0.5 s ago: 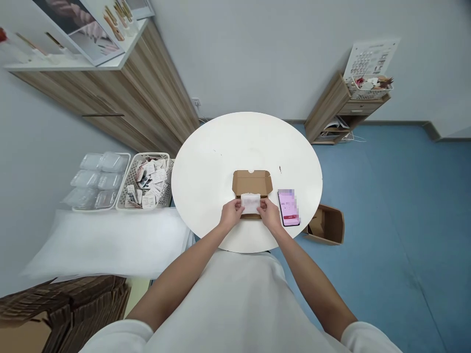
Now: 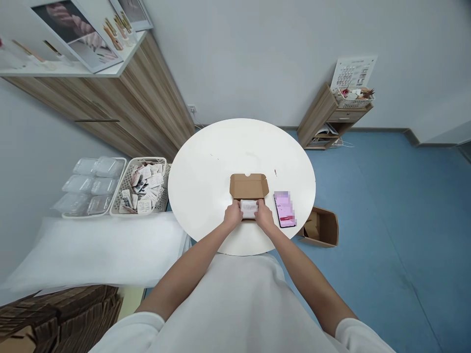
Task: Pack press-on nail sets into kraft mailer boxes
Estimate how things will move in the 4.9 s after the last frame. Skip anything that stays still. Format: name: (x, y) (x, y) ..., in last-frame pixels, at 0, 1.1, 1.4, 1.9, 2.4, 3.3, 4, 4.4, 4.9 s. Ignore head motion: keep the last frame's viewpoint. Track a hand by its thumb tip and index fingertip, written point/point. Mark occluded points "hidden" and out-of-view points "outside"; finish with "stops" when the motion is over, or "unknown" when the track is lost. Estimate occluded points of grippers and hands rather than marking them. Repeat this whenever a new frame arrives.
kraft mailer box: (249, 196) (247, 199) (241, 197) (240, 195) (241, 193) (239, 204) (239, 210) (240, 210) (240, 205)
left hand: (240, 214)/(241, 207) (233, 215)/(237, 210) (225, 209)/(226, 207) (218, 174)/(223, 182) (216, 175)/(226, 180) (220, 194)/(226, 193) (225, 219)/(226, 203) (224, 209)/(226, 205) (228, 207)/(227, 198)
right hand: (258, 214)/(256, 206) (264, 214)/(262, 207) (258, 211)/(256, 206) (264, 175)/(260, 183) (258, 179)/(254, 181) (262, 214)/(257, 193) (249, 227)/(252, 211) (256, 211)/(254, 208) (255, 203)/(254, 206)

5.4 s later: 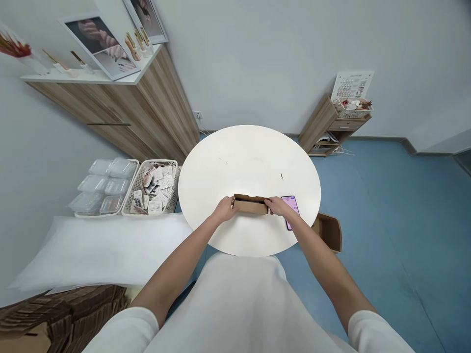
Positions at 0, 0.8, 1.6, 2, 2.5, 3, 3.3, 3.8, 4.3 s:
kraft mailer box: (251, 205) (250, 205) (250, 207) (250, 206) (251, 207) (251, 216) (252, 217) (251, 217) (252, 213)
left hand: (238, 208)/(237, 205) (239, 208)/(238, 198) (238, 212)/(237, 200) (236, 204)/(236, 202) (236, 214)/(236, 204) (241, 226)/(237, 217) (242, 225)/(235, 218) (239, 221)/(234, 213) (241, 218)/(235, 207)
right hand: (265, 202)/(269, 208) (266, 203)/(267, 208) (267, 211)/(263, 200) (268, 204)/(266, 201) (268, 213)/(266, 204) (268, 223)/(267, 214) (266, 221)/(267, 215) (265, 221)/(267, 213) (266, 222)/(270, 211)

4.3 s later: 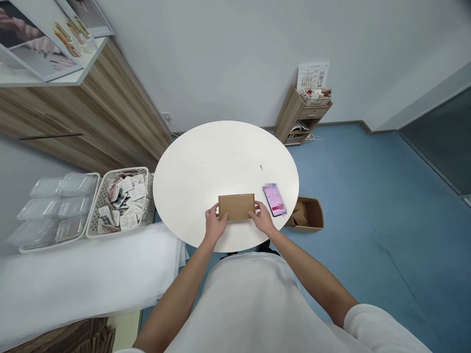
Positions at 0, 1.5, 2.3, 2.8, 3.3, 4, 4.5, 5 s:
press-on nail card: hidden hidden hidden hidden hidden (101, 218) (160, 198) (228, 198)
left hand: (226, 214)/(218, 204) (288, 204)/(283, 199) (180, 229)/(179, 228) (117, 235)/(113, 234) (98, 232)/(104, 220) (89, 222)/(97, 216) (151, 201)/(152, 195) (221, 200)/(221, 190)
right hand: (251, 213)/(254, 203) (315, 212)/(312, 209) (203, 213)/(200, 212) (150, 219)/(147, 218) (114, 228)/(108, 225) (107, 222)/(106, 218) (168, 207)/(167, 185) (236, 207)/(233, 189)

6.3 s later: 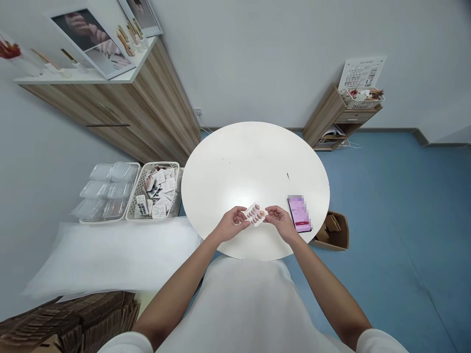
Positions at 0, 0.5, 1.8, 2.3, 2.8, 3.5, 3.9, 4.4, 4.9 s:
press-on nail card: (255, 215) (260, 223) (264, 216) (251, 214) (211, 201) (200, 197) stops
left hand: (249, 223)/(248, 211) (254, 216)/(254, 221) (263, 229)/(256, 205) (247, 225)/(245, 205) (205, 210)/(205, 195) (194, 204)/(194, 192) (193, 205)/(193, 194) (194, 204)/(194, 194) (191, 206)/(190, 196)
right hand: (267, 216)/(265, 210) (261, 211)/(257, 206) (271, 227)/(268, 205) (261, 224)/(257, 204) (218, 210)/(218, 194) (206, 203)/(204, 191) (205, 204)/(209, 192) (206, 202)/(209, 191) (212, 208)/(215, 198)

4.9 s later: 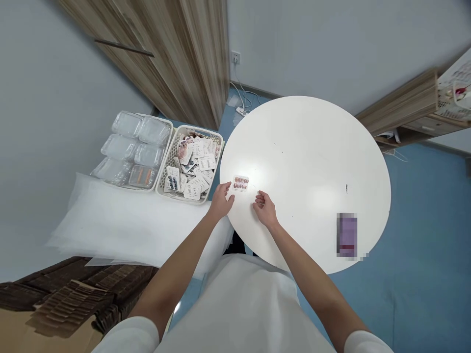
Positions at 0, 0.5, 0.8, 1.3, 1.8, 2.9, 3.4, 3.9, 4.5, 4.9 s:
clear hinged plastic case: hidden hidden hidden (106, 172) (108, 172) (283, 247) (343, 267) (330, 259) (339, 261) (339, 265)
left hand: (233, 196)/(231, 183) (223, 251)/(220, 232) (166, 237)/(160, 218) (97, 176)/(87, 171) (104, 179)/(98, 170) (280, 243)/(265, 215) (337, 261)/(328, 246) (320, 259)/(310, 252) (322, 286)/(321, 236) (331, 283)/(334, 242)
right hand: (256, 204)/(258, 192) (247, 220)/(242, 215) (202, 215)/(199, 208) (129, 181)/(127, 168) (111, 185)/(117, 165) (300, 255)/(297, 234) (354, 260)/(341, 243) (351, 257)/(345, 238) (341, 280)/(347, 263) (342, 293)/(345, 266)

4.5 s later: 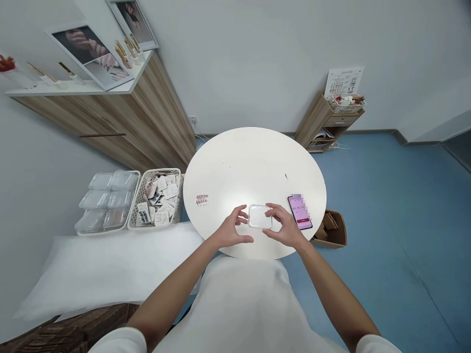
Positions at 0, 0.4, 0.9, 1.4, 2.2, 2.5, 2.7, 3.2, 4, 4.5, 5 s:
left hand: (253, 240)/(248, 207) (255, 233)/(252, 205) (261, 240)/(257, 207) (266, 237)/(260, 206) (253, 220)/(252, 208) (252, 221)/(251, 217) (252, 224)/(253, 219) (252, 222)/(251, 217) (254, 224)/(254, 218) (252, 224)/(252, 218) (252, 227)/(251, 220)
right hand: (266, 231)/(266, 217) (264, 237)/(259, 217) (269, 237)/(264, 222) (273, 233)/(271, 219) (270, 222)/(270, 210) (273, 199)/(268, 203) (272, 194)/(266, 201) (278, 212)/(272, 210) (269, 223)/(266, 217) (269, 224)/(267, 217) (271, 227)/(269, 219)

